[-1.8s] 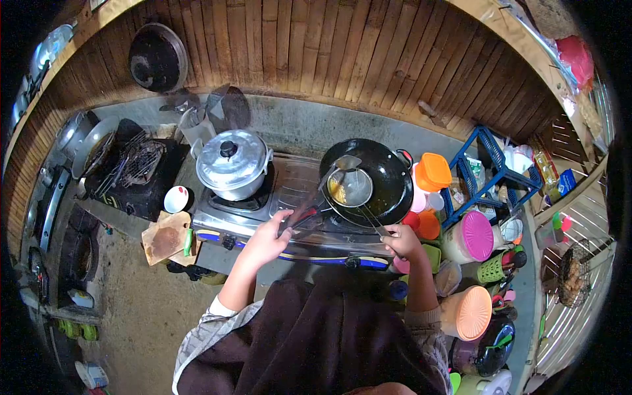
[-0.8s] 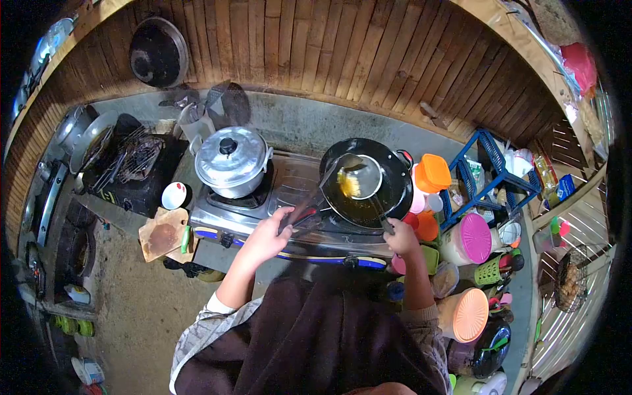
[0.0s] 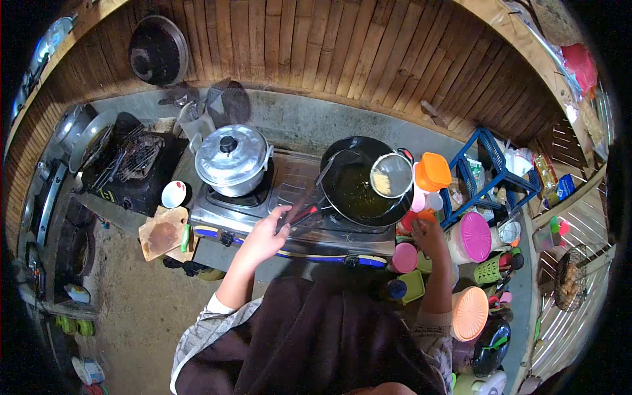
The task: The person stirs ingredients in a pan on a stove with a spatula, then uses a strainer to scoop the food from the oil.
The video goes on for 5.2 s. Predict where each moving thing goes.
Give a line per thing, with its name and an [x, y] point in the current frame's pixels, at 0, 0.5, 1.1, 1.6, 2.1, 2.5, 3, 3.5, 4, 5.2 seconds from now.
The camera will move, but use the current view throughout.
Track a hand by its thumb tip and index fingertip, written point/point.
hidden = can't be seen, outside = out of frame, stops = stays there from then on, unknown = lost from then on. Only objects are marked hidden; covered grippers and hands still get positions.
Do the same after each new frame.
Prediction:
round wire mesh strainer: [393, 179] [365, 194] [374, 177] [382, 179] [354, 191] [398, 180] [381, 189] [356, 185] [392, 192] [391, 178]
right hand: [411, 227]/[413, 224] [402, 243]/[398, 232] [396, 233]/[396, 220] [402, 229]/[405, 220] [386, 242]/[384, 231] [415, 234]/[416, 226] [408, 231]/[409, 228] [396, 232]/[392, 224] [425, 232]/[423, 228] [403, 220]/[407, 219]

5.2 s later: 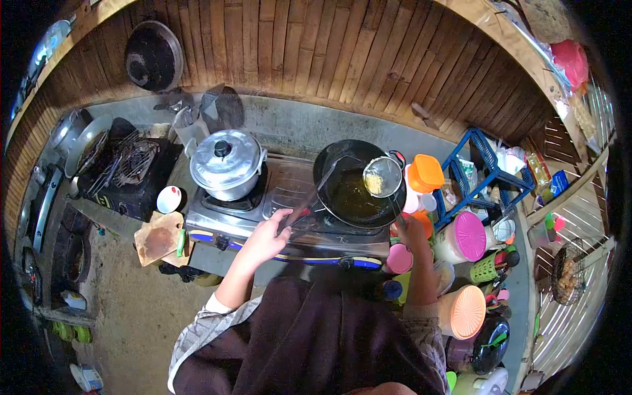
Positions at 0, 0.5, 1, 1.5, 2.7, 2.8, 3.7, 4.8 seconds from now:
round wire mesh strainer: [383, 180] [345, 184] [383, 180] [358, 191] [367, 185] [353, 186] [387, 193] [387, 185]
metal spatula with dark handle: [316, 192] [309, 192] [308, 191] [314, 193] [302, 197] [302, 198] [297, 201] [286, 203]
left hand: [289, 227]/[289, 208] [282, 229]/[282, 210] [282, 229]/[281, 210] [286, 230]/[285, 210] [273, 234]/[273, 216] [273, 235]/[272, 217] [267, 240]/[268, 220] [258, 247]/[257, 227]
right hand: [396, 221]/[400, 219] [371, 234]/[370, 231] [395, 231]/[395, 231] [381, 242]/[383, 228] [382, 236]/[384, 221] [370, 238]/[371, 227] [409, 237]/[409, 230] [395, 228]/[400, 228]

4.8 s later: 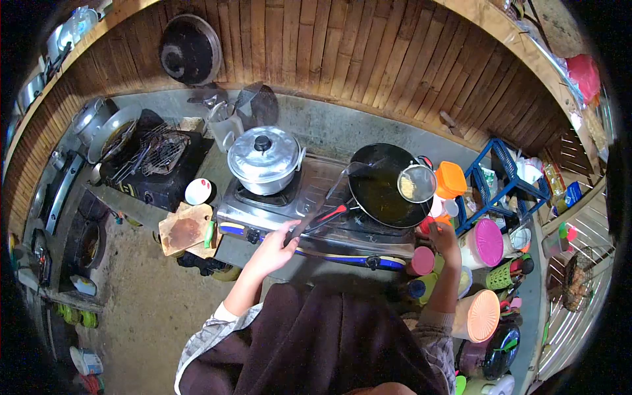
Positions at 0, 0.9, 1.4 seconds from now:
round wire mesh strainer: [418, 187] [379, 180] [414, 196]
metal spatula with dark handle: [328, 197] [338, 198] [342, 195]
left hand: [297, 239]/[298, 220] [306, 236]/[307, 217] [310, 234]/[311, 214]
right hand: [424, 228]/[428, 228] [407, 224]/[403, 217] [437, 231]/[438, 229]

